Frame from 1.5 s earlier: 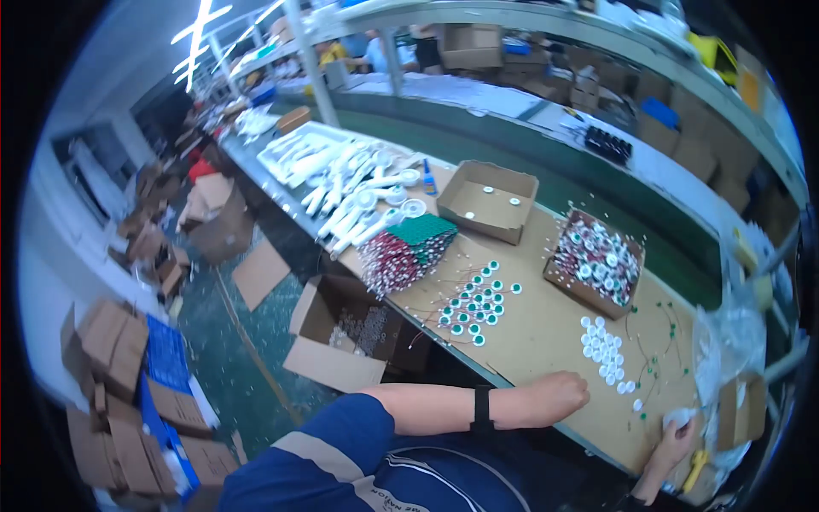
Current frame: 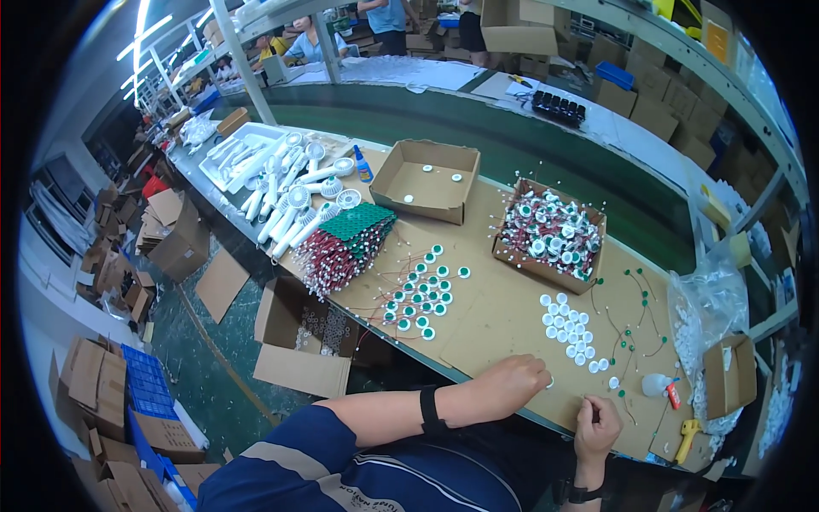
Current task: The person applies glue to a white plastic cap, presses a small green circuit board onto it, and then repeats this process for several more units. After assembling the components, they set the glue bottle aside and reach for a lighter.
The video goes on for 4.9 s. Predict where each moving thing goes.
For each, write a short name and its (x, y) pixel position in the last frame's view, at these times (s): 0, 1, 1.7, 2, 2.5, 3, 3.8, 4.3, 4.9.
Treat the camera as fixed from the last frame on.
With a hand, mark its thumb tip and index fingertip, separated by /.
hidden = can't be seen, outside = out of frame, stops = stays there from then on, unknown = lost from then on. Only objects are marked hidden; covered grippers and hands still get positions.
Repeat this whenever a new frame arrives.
white cap with fitted green board and wire: (548, 380) (547, 378) (520, 368) (499, 340) (469, 300) (464, 306) (481, 300) stops
left hand: (533, 387)/(536, 384) (537, 388)/(539, 383) (508, 373)/(505, 373) (493, 341)/(487, 343) (459, 298)/(455, 301) (452, 303)/(445, 304) (514, 359)/(509, 354) (543, 276)/(548, 259) (558, 243)/(561, 229)
right hand: (586, 403)/(587, 400) (584, 402)/(585, 400) (578, 397)/(579, 397) (579, 398)/(579, 396) (573, 403)/(573, 401) (573, 408)/(573, 406) (605, 416)/(609, 410) (596, 318)/(599, 306) (576, 344)/(578, 333)

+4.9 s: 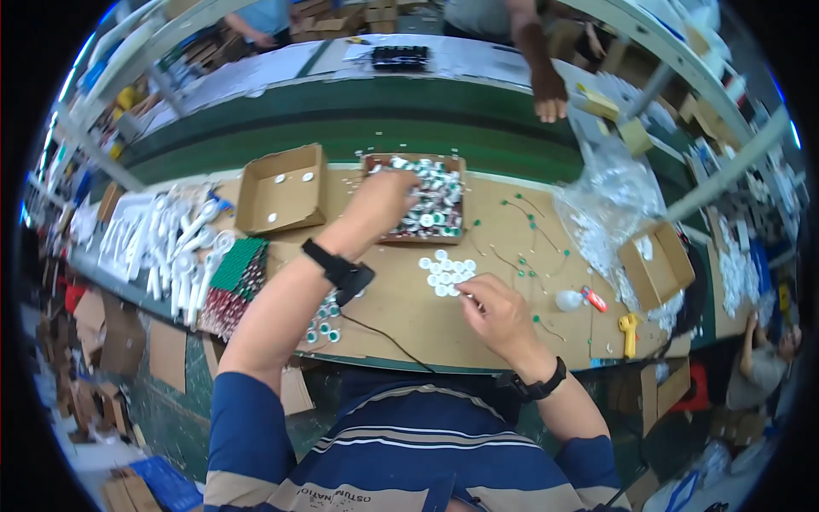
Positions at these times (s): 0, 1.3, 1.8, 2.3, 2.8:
left hand: (415, 202)/(415, 187) (541, 229)/(542, 214) (540, 262)/(541, 250) (433, 318)/(433, 311) (418, 325)/(419, 320)
right hand: (460, 296)/(458, 287) (590, 264)/(591, 259) (590, 271)/(590, 264) (590, 324)/(590, 319) (590, 324)/(590, 319)

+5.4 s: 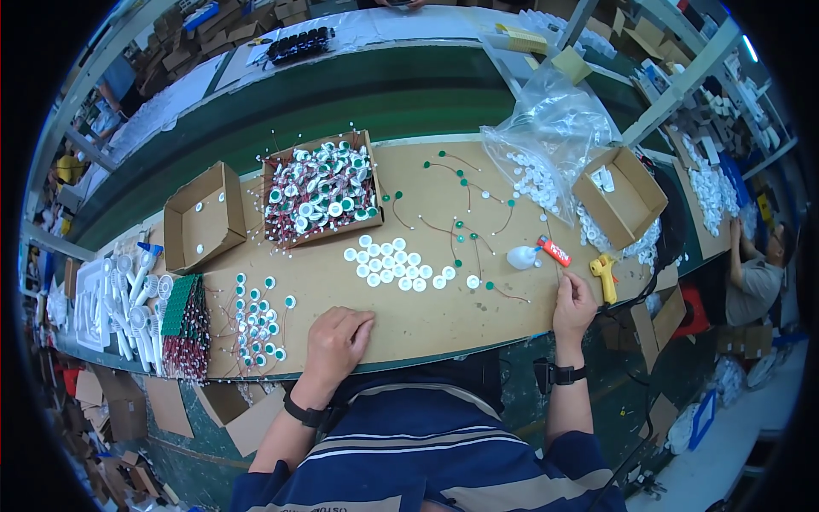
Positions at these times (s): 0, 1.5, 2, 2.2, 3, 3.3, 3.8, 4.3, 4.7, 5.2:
round white plastic cap: (374, 280) (375, 283) (365, 283) (382, 304) (403, 295) (407, 305) (392, 305) (394, 316) stops
small green circuit board with red wire: (490, 287) (490, 287) (490, 287) (490, 287) (490, 287) (490, 287) (490, 287) (490, 287) (492, 283) (457, 331)
left hand: (369, 324)/(369, 318) (371, 309)/(373, 283) (358, 305)/(360, 286) (383, 313)/(378, 304) (392, 311)/(392, 292) (400, 317)/(403, 299) (394, 317)/(396, 299) (392, 325)/(394, 310) (397, 324)/(398, 309) (392, 322)/(394, 303)
right hand: (564, 280)/(564, 275) (511, 354)/(509, 347) (454, 386)/(451, 379) (473, 348)/(469, 342) (457, 315)/(452, 310) (459, 318)/(453, 313) (457, 315)/(450, 308) (461, 324)/(455, 317) (498, 289)/(499, 278) (497, 300)/(491, 292)

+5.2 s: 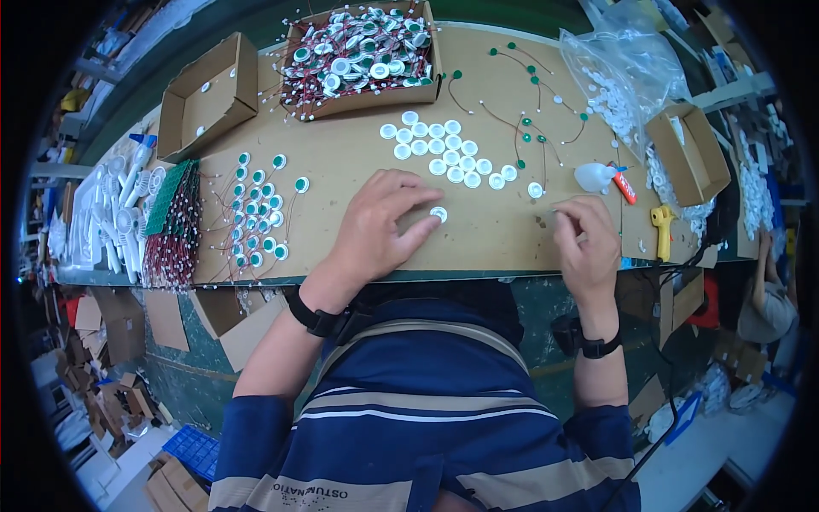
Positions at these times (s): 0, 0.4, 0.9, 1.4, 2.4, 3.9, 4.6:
small green circuit board with red wire: (514, 245) (465, 297) (465, 299) (455, 251) (437, 212) (435, 221) (437, 220)
left hand: (430, 223)/(437, 198) (459, 301)/(477, 272) (456, 295)/(462, 293) (439, 251)/(441, 255) (429, 224)/(424, 213) (427, 229)/(424, 218) (423, 233)/(425, 227)
right hand: (559, 219)/(555, 208) (482, 285)/(467, 284) (474, 290)/(461, 283) (464, 261)/(455, 240) (450, 221)/(445, 209) stops

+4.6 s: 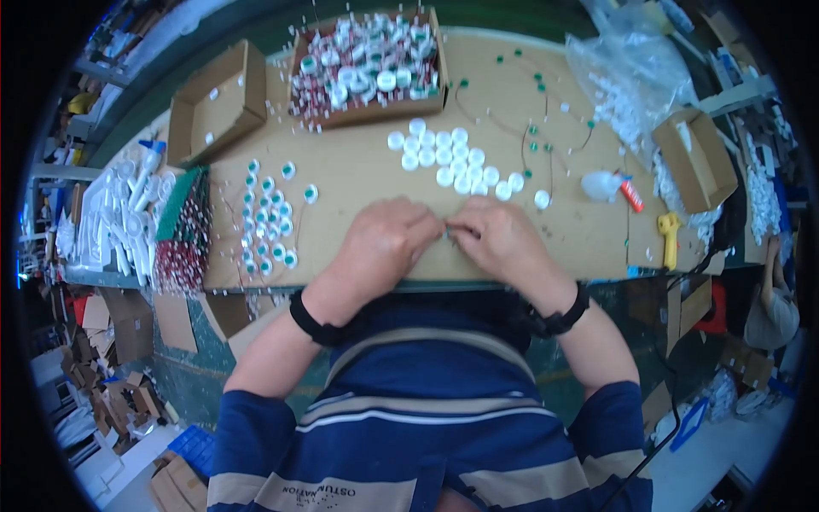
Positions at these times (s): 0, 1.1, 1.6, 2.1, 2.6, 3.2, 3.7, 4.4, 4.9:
white glue bottle with blue nozzle: (601, 184) (601, 184) (579, 197) (551, 209) (541, 211) (554, 210) (526, 220) (512, 223) (511, 224)
right hand: (458, 233)/(452, 225) (594, 213)/(626, 193) (569, 211)/(584, 180) (534, 217)/(542, 180) (527, 225)/(530, 188) (543, 218)/(548, 194) (524, 216)/(519, 200) (507, 223)/(507, 207) (506, 225)/(505, 209)

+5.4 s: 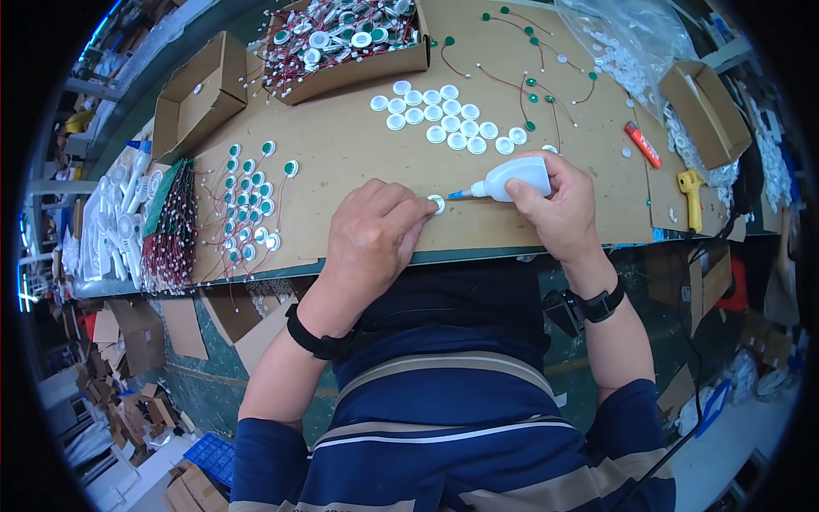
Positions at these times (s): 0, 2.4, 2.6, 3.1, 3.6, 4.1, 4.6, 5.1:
white glue bottle with blue nozzle: (516, 179) (517, 183) (518, 184) (516, 185) (526, 183) (537, 181) (546, 183) (556, 178)
round white plastic cap: (435, 204) (436, 199) (437, 199) (435, 199) (422, 199) (409, 199) (286, 201) (287, 198)
small green circuit board with red wire: (434, 204) (436, 199) (437, 199) (435, 199) (422, 199) (409, 199) (285, 201) (287, 198)
right hand: (510, 185)/(508, 169) (509, 190)/(508, 173) (509, 191)/(509, 173) (507, 190)/(508, 173) (520, 187)/(516, 168) (536, 179)/(525, 163) (549, 180)/(536, 164) (561, 179)/(547, 160)

